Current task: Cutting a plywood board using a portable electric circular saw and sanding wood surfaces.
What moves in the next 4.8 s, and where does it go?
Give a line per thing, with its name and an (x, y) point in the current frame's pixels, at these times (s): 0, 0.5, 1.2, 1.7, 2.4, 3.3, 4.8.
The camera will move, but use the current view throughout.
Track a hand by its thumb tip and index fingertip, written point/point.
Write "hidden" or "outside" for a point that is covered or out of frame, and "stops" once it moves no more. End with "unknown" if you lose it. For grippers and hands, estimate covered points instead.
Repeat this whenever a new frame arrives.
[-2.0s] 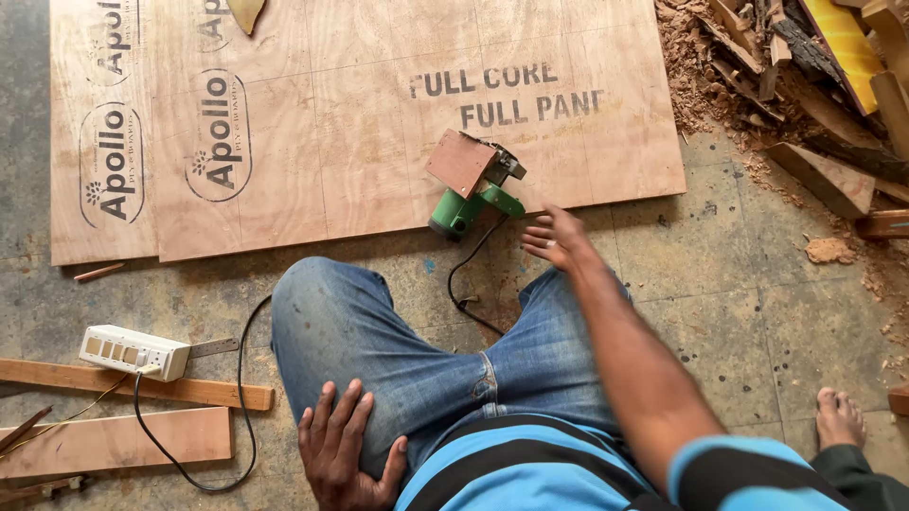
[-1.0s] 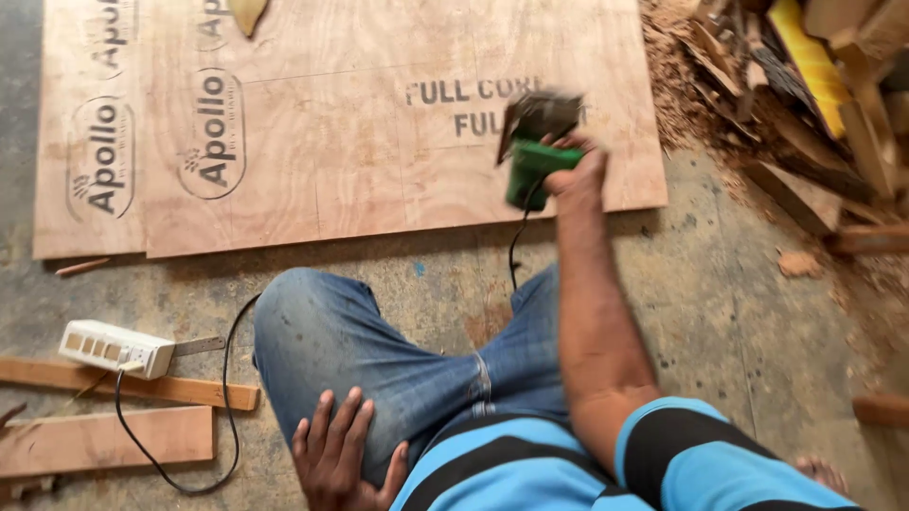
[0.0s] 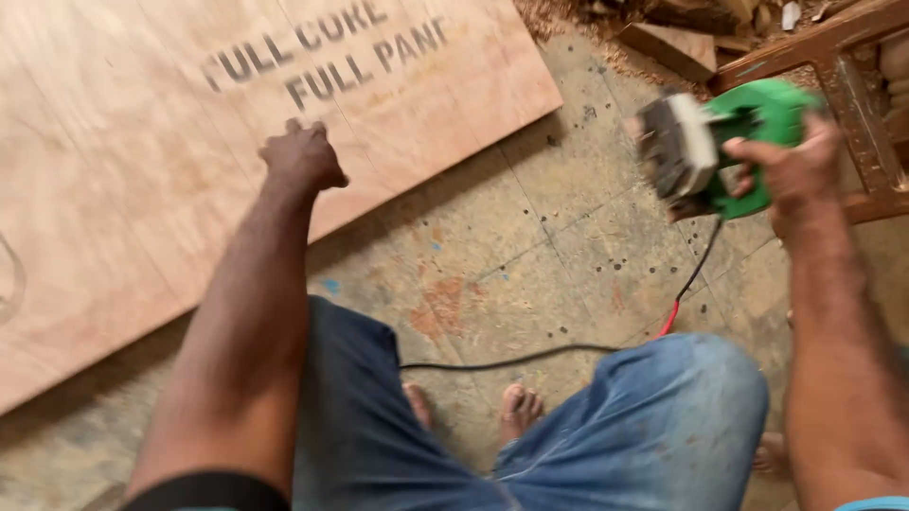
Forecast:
green circular saw: (721, 150) (585, 98) (571, 98) (571, 95) (570, 89) (562, 81) (552, 38)
black power cord with red tape: (568, 348) (482, 331) stops
left hand: (351, 173)/(326, 122) (368, 186)/(322, 124) (379, 188)/(332, 123) (379, 187)/(332, 125) (382, 187)/(334, 123) stops
right hand: (733, 144)/(756, 115) (592, 121)/(598, 97) (588, 108)/(590, 117) (590, 108)/(592, 118) (587, 101)/(590, 111) (582, 93)/(583, 103) (570, 56)/(571, 70)

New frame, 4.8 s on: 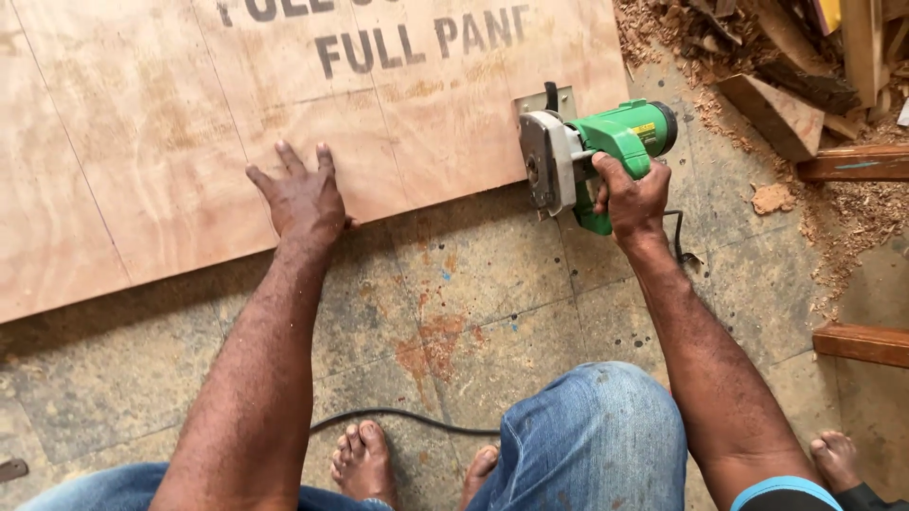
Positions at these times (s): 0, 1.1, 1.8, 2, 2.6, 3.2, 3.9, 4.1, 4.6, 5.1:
green circular saw: (591, 153) (581, 113) (575, 88) (570, 76) (562, 44) (558, 9) outside outside outside outside
left hand: (357, 223)/(319, 140) (359, 221)/(319, 136) (358, 221)/(319, 137) (360, 220)/(317, 135) (358, 217)/(317, 133) (356, 216)/(319, 131) (353, 210)/(318, 129) (353, 209)/(318, 130) (355, 206)/(320, 127) (359, 200)/(318, 119)
right hand: (600, 155)/(597, 169) (590, 107)/(587, 125) (582, 79)/(584, 98) (579, 67)/(580, 87) (571, 29)/(576, 53) outside/(572, 17) outside outside outside outside

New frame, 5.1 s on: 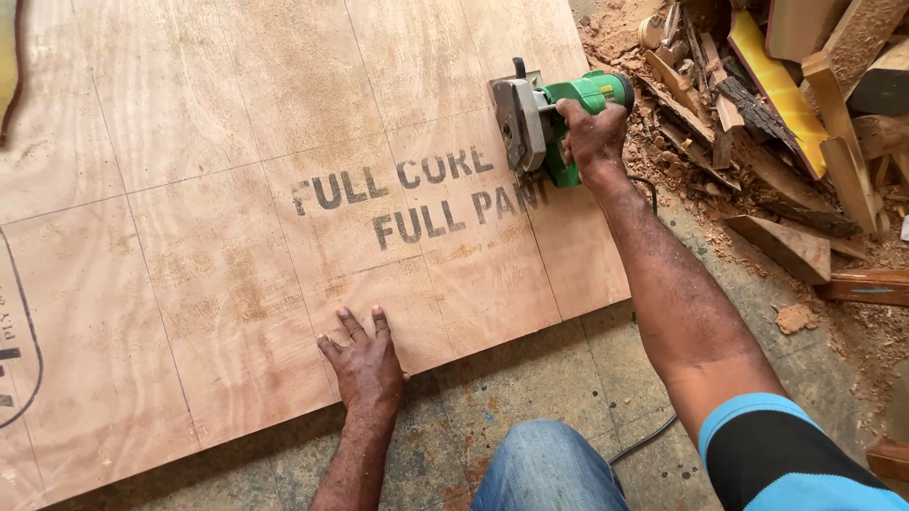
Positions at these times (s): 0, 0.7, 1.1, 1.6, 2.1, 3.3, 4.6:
green circular saw: (557, 121) (549, 73) (550, 51) (543, 20) outside outside outside
left hand: (407, 374)/(373, 305) (407, 365)/(374, 298) (408, 359)/(375, 293) (401, 351)/(377, 292) (401, 354)/(376, 293) (412, 369)/(381, 308) (413, 367)/(380, 308)
right hand: (564, 101)/(566, 117) (553, 48)/(555, 62) (553, 22)/(556, 37) outside/(546, 2) outside outside outside

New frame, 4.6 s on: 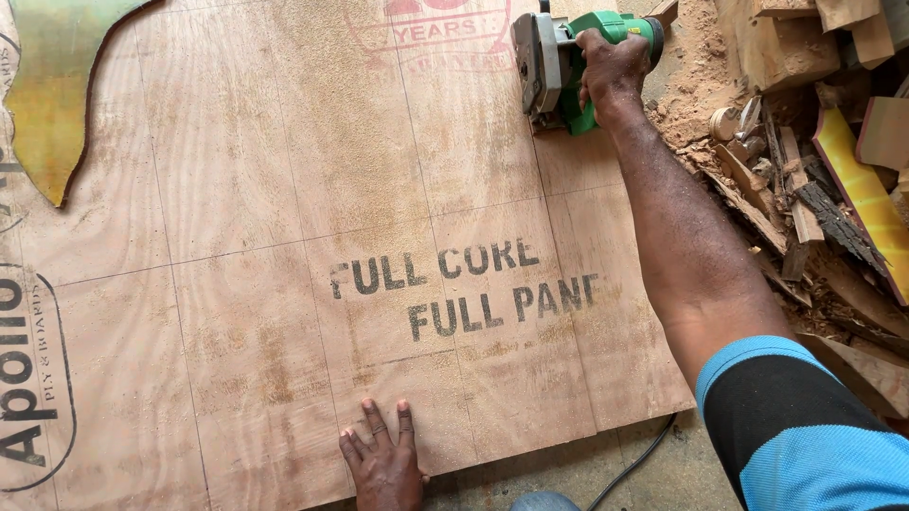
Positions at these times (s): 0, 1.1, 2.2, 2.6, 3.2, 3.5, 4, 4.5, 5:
green circular saw: (581, 64) hidden hidden (609, 94) (609, 94) (609, 94) (633, 88) (625, 93) (623, 81)
black power cord with red tape: (635, 464) outside outside outside (410, 332) (435, 380) (488, 377) stops
left hand: (428, 472)/(401, 402) outside outside outside (96, 466)/(94, 446) (198, 394)/(169, 358) (425, 308)/(317, 256) stops
right hand: (585, 36)/(587, 52) outside outside outside (696, 369)/(692, 341) (702, 167)/(734, 136) (663, 14)/(659, 54) (644, 19)/(645, 62) (638, 4)/(640, 49)

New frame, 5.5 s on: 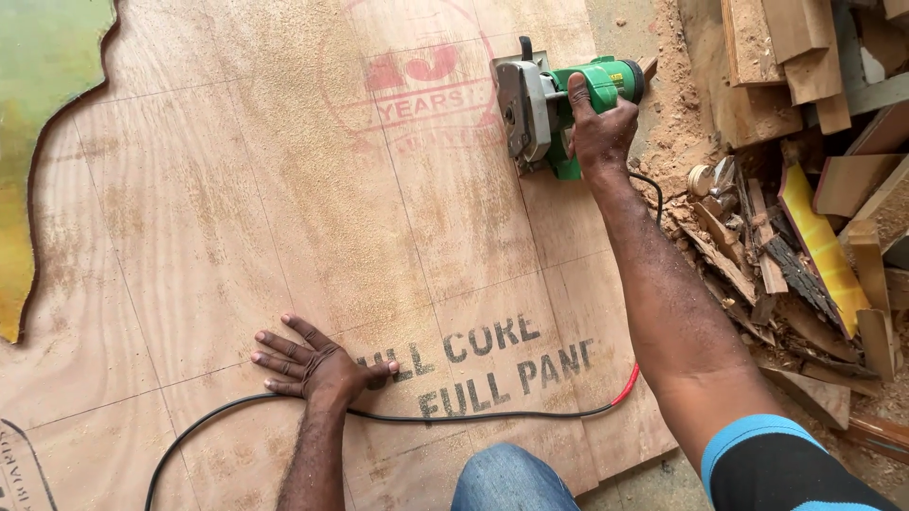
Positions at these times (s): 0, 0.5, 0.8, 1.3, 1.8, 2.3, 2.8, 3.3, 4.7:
green circular saw: (564, 109) (560, 85) (556, 61) (554, 28) (546, 4) outside outside outside outside
left hand: (396, 365)/(279, 325) (398, 362)/(281, 320) (402, 357)/(287, 315) (399, 352)/(289, 312) (399, 349)/(285, 309) (333, 166)/(272, 159) (331, 146)/(278, 145) (329, 142)/(274, 141) (323, 68)/(267, 67)
right hand: (573, 74)/(574, 106) (568, 42)/(570, 76) (565, 9)/(569, 46) outside/(565, 13) outside outside outside outside outside

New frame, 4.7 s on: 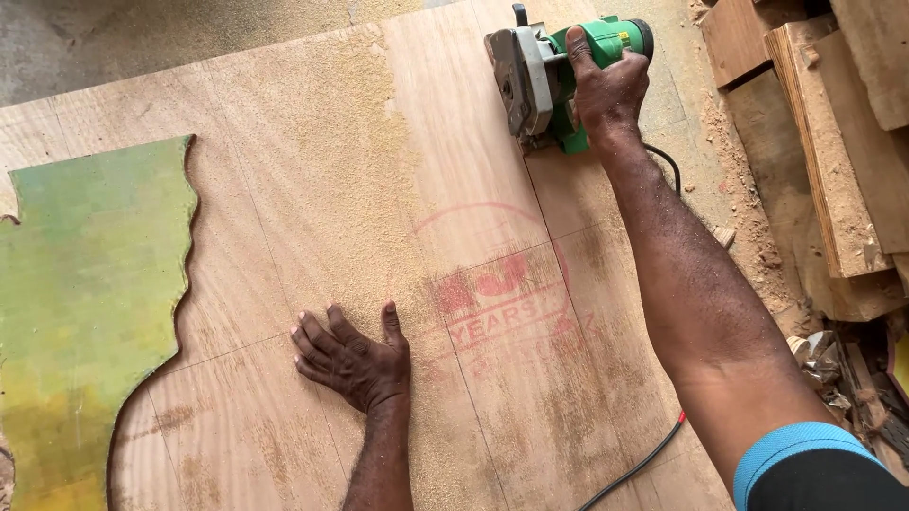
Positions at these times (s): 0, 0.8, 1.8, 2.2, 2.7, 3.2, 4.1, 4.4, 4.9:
green circular saw: (562, 78) (556, 39) (533, 8) (527, 11) (524, 8) (523, 6) (370, 19) (349, 44) (407, 79)
black power cord with red tape: (632, 471) (632, 471) (632, 471) (632, 471) (632, 471) (632, 471) (634, 350) (612, 383) (582, 394)
left hand: (388, 305)/(330, 306) (388, 303)/(331, 303) (387, 303)/(329, 301) (387, 302)/(329, 301) (385, 306)/(329, 303) (383, 306)/(326, 303) (367, 300)/(317, 300) (368, 294)/(316, 292) (355, 297)/(305, 297)
right hand: (571, 31)/(584, 68) outside/(573, 32) outside outside outside outside outside/(429, 20) (458, 46)/(410, 53) (535, 175)/(520, 195)

